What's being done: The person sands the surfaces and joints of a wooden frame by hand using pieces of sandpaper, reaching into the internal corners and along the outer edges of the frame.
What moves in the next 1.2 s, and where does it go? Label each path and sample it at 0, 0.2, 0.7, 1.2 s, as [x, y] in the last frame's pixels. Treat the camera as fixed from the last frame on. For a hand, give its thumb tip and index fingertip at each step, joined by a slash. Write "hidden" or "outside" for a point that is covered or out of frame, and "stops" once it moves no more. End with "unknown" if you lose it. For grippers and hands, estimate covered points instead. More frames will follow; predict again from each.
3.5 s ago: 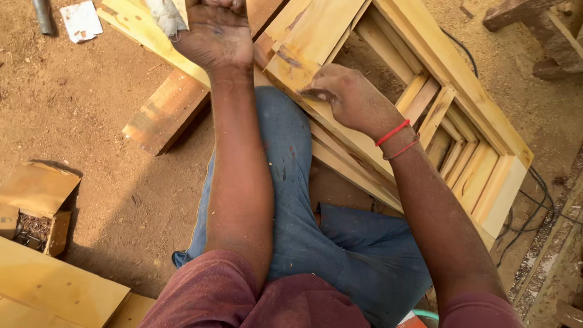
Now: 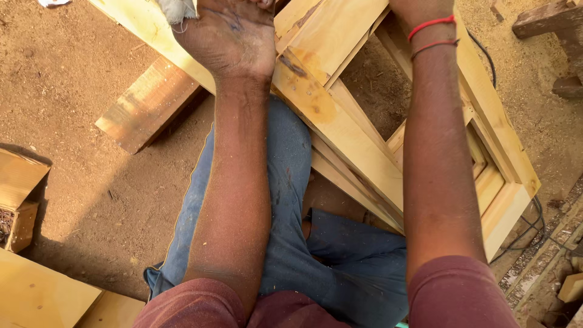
left hand: outside/[210, 7] outside outside outside
right hand: [401, 15]/[399, 9] outside outside outside

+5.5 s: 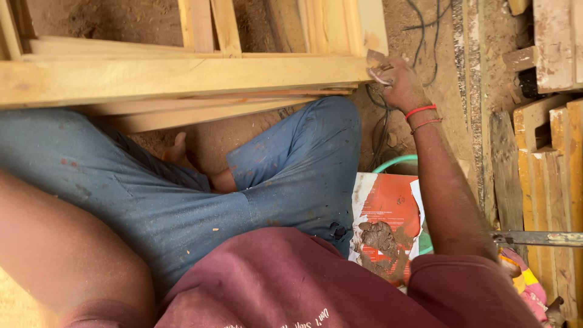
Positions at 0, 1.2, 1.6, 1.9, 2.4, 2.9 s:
small white sandpaper piece with brown smears: [380, 71] [404, 48] [393, 112] [395, 110] [401, 75] [399, 96]
right hand: [386, 79]/[376, 73] [408, 62]/[395, 50] [390, 106]/[395, 111] [405, 99]/[405, 100] [402, 70]/[401, 78] [405, 97]/[399, 96]

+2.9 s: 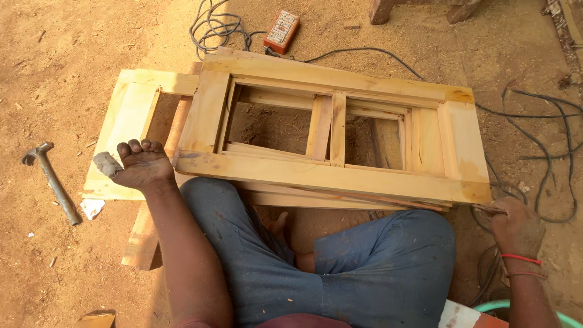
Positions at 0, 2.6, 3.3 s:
small white sandpaper piece with brown smears: [489, 209] [501, 203] [363, 117]
left hand: [96, 161]/[124, 155] [108, 156]/[119, 153] [87, 162]/[104, 159]
right hand: [496, 210]/[490, 208] [505, 210]/[490, 199] [367, 124]/[367, 103]

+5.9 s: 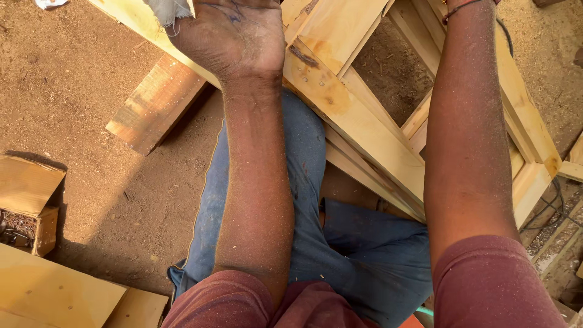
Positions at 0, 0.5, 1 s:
small white sandpaper piece with brown smears: hidden [312, 89] [469, 246]

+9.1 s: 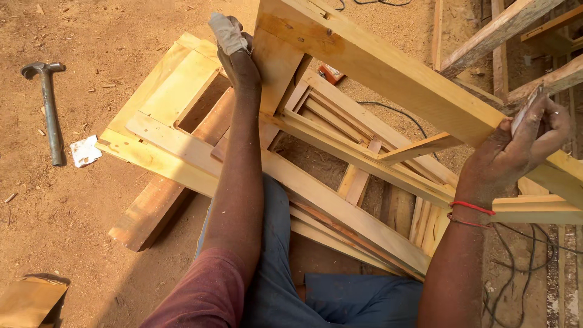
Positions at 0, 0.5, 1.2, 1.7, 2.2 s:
small white sandpaper piece with brown smears: [527, 110] [448, 143] [540, 126] [422, 113] [387, 97]
left hand: [226, 31]/[243, 35] [219, 26]/[234, 31] [223, 30]/[239, 35] [229, 31]/[236, 24] [230, 26]/[244, 26]
right hand: [502, 122]/[533, 95] [441, 160]/[444, 134] [535, 128]/[551, 133] [420, 108]/[427, 103] [368, 96]/[375, 81]

